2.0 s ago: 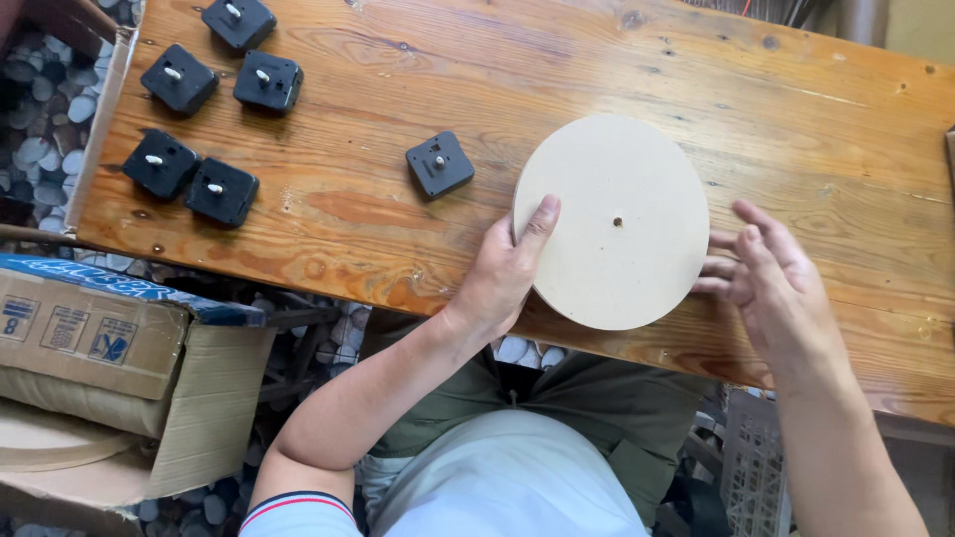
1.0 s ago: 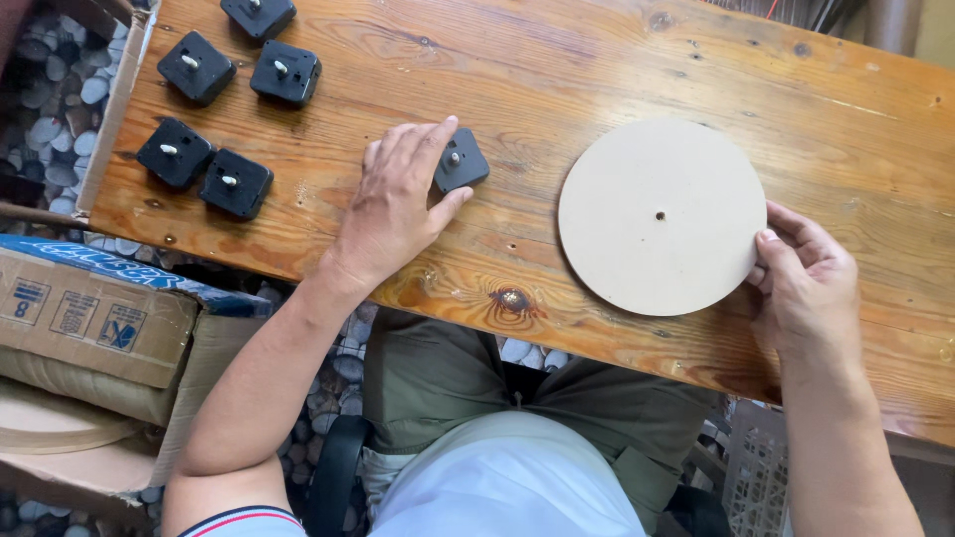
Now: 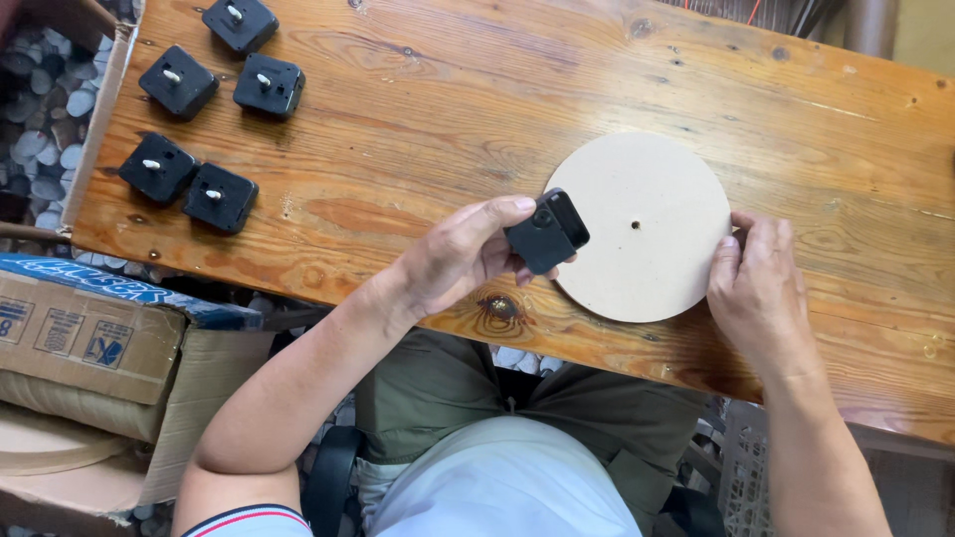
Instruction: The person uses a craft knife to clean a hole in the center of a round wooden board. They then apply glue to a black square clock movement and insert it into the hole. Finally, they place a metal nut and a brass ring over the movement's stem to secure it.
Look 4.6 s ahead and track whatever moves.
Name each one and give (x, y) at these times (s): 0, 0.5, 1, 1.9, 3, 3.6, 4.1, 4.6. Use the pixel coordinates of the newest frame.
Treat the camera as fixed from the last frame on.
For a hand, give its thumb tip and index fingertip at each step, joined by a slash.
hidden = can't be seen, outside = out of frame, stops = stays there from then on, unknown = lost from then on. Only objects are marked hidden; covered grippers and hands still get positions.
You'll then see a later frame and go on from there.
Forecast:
black square clock movement: (548, 231) (590, 256) (670, 215) (677, 217) (653, 233) (648, 230) (646, 246) (647, 277)
blue and white AA battery: hidden hidden hidden hidden outside outside (896, 321) (682, 279)
left hand: (528, 205)/(559, 234) (581, 231)/(586, 261) (594, 189)/(593, 203) (654, 240)/(649, 216) (615, 221)/(659, 247) (616, 210)/(653, 238) (613, 228)/(659, 259) (614, 252)/(667, 289)
right hand: (727, 240)/(736, 218) (694, 254)/(723, 210) (635, 257)/(681, 180) (642, 246)/(712, 184) outside unknown

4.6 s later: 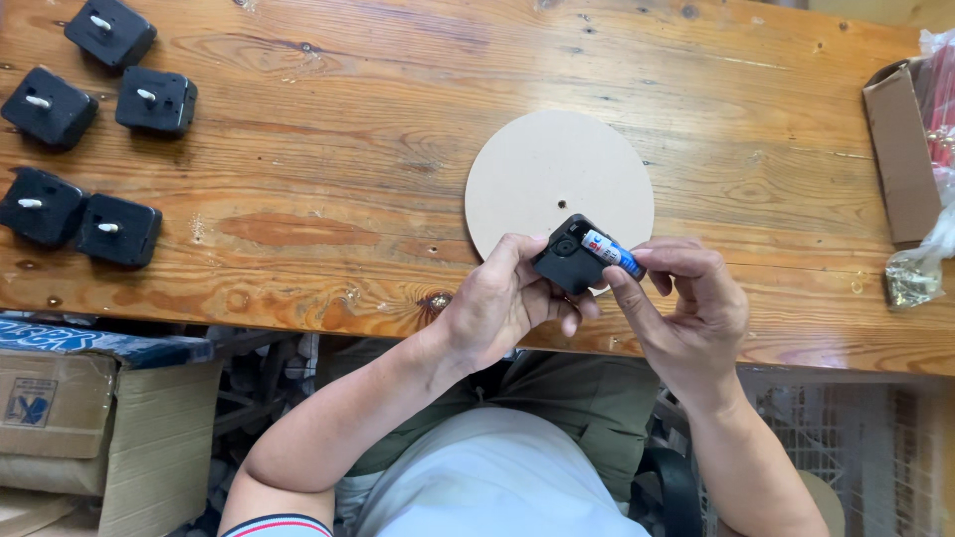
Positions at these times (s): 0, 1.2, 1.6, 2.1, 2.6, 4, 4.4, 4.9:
black square clock movement: (575, 257) (567, 266) (569, 268) (557, 276) (552, 283) (573, 280) (586, 301) (585, 308)
blue and white AA battery: (613, 254) (581, 263) (582, 266) (574, 275) (569, 275) (590, 265) (598, 283) (596, 298)
left hand: (542, 235)/(598, 266) (593, 296)/(568, 213) (591, 306)/(563, 217) (584, 311)/(564, 226) (578, 310)/(558, 224) (571, 307)/(546, 254) (569, 323)/(585, 245) (578, 358)/(579, 258)
right hand: (610, 271)/(642, 257) (588, 296)/(595, 264) (601, 296)/(607, 257) (593, 303)/(597, 265) (590, 304)/(590, 268) (620, 272)/(611, 250) (626, 279)/(623, 251) (615, 288)/(625, 260)

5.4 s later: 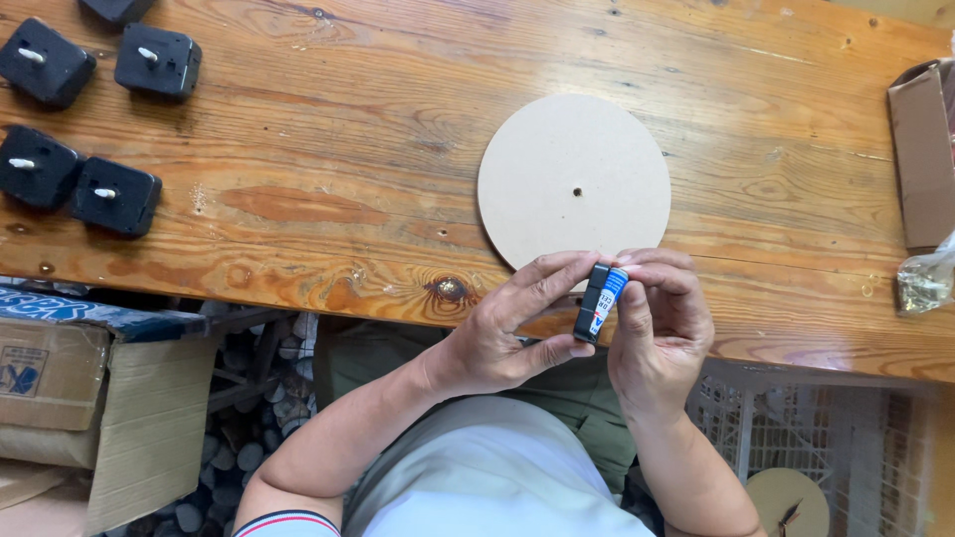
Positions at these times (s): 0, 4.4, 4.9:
left hand: (584, 350)/(591, 253) (483, 239)/(489, 222) (489, 241)/(495, 221)

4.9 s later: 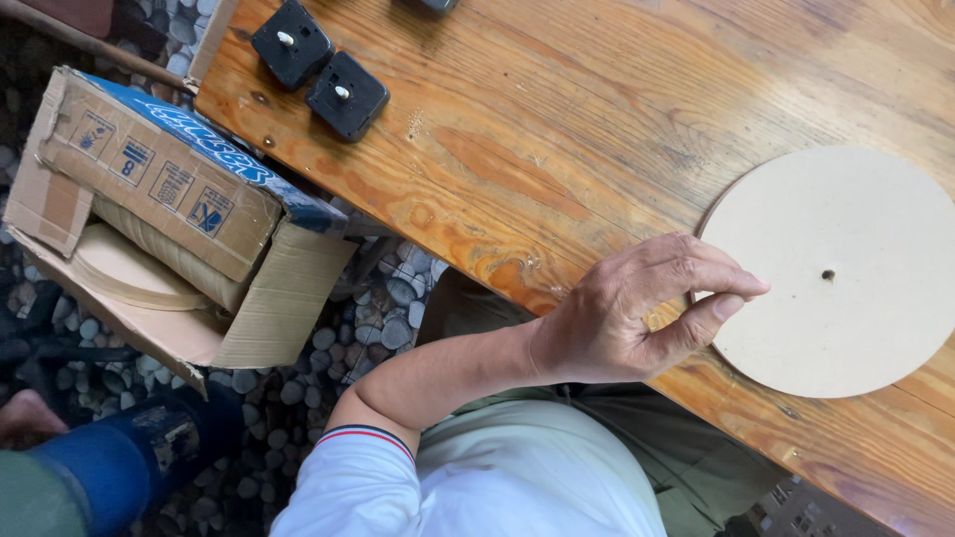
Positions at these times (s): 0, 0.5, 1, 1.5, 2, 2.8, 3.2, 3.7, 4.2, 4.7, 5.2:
black square clock movement: hidden hidden (774, 345) (770, 275) (771, 236) (779, 252) (755, 253) (761, 249) (806, 263) (788, 226) (783, 224)
blue and white AA battery: hidden hidden (756, 375) (796, 318) (791, 276) (795, 293) (776, 289) (793, 293) (899, 332) outside hidden
left hand: (734, 305)/(756, 287) (735, 306)/(764, 276) (751, 301)/(816, 334) (752, 279)/(801, 212) (752, 184)/(822, 184) (758, 237)/(820, 201) (738, 233)/(797, 200) (742, 228)/(802, 195) (795, 219)/(851, 213) (779, 171)/(839, 193) (784, 177)/(829, 192)

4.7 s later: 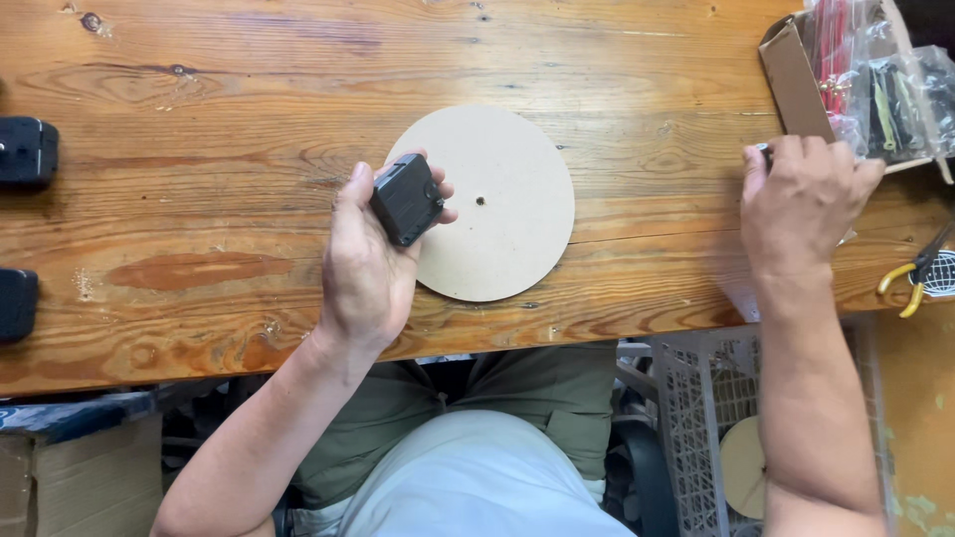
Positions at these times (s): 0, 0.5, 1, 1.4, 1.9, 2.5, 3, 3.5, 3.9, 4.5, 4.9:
round wooden board: (477, 201) (477, 201) (477, 201) (477, 201) (477, 201) (477, 201) (478, 200) (489, 181) (477, 223) (373, 213) (366, 214)
black square clock movement: (406, 198) (405, 198) (414, 204) (427, 206) (488, 204) (551, 162) (584, 155) (706, 144) (657, 250) (459, 227) (378, 239)
left hand: (360, 170)/(423, 158) (370, 171)/(420, 161) (394, 174)/(425, 175) (413, 171)/(437, 181) (467, 160)/(496, 181) (418, 180)/(384, 177) (428, 169)/(396, 163) (388, 144)/(390, 114) (392, 131)/(429, 156) (430, 148)/(448, 171) (385, 155)/(441, 170)
right hand: (746, 152)/(779, 158) (799, 145)/(799, 156) (780, 159)/(788, 148) (716, 162)/(735, 128) (494, 244)/(493, 154) (550, 189)/(558, 124) (598, 172)/(586, 126) (739, 181)/(694, 111) (711, 308)/(621, 164) (448, 274)/(479, 176) (369, 288)/(398, 189)

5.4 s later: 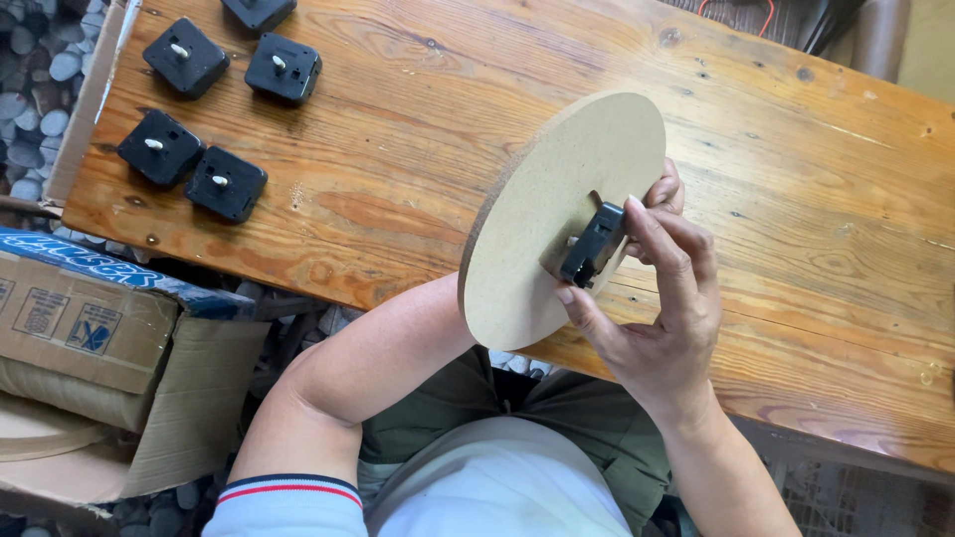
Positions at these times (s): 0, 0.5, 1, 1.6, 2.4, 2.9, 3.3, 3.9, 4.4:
round wooden board: (563, 221) (563, 219) (561, 215) (538, 214) (655, 203) (672, 198) (677, 209) (679, 212) (693, 235)
black square clock movement: (592, 246) (584, 239) (577, 233) (554, 231) (654, 221) (665, 218) (671, 229) (674, 234) (674, 261)
left hand: (573, 198)/(655, 202) (627, 184)/(646, 208) (556, 201)/(668, 195) (645, 173)/(667, 202) (522, 85)/(571, 118) (636, 216)/(583, 170) (642, 232)/(587, 188) (640, 242)/(582, 192) (648, 266)/(582, 201)
right hand: (566, 281)/(635, 206) (563, 274)/(629, 206) (537, 281)/(612, 203) (656, 298)/(661, 265) (759, 257)/(765, 238) (702, 244)/(760, 215) (692, 239)/(764, 219) (689, 246)/(762, 228) (681, 278)/(779, 252)

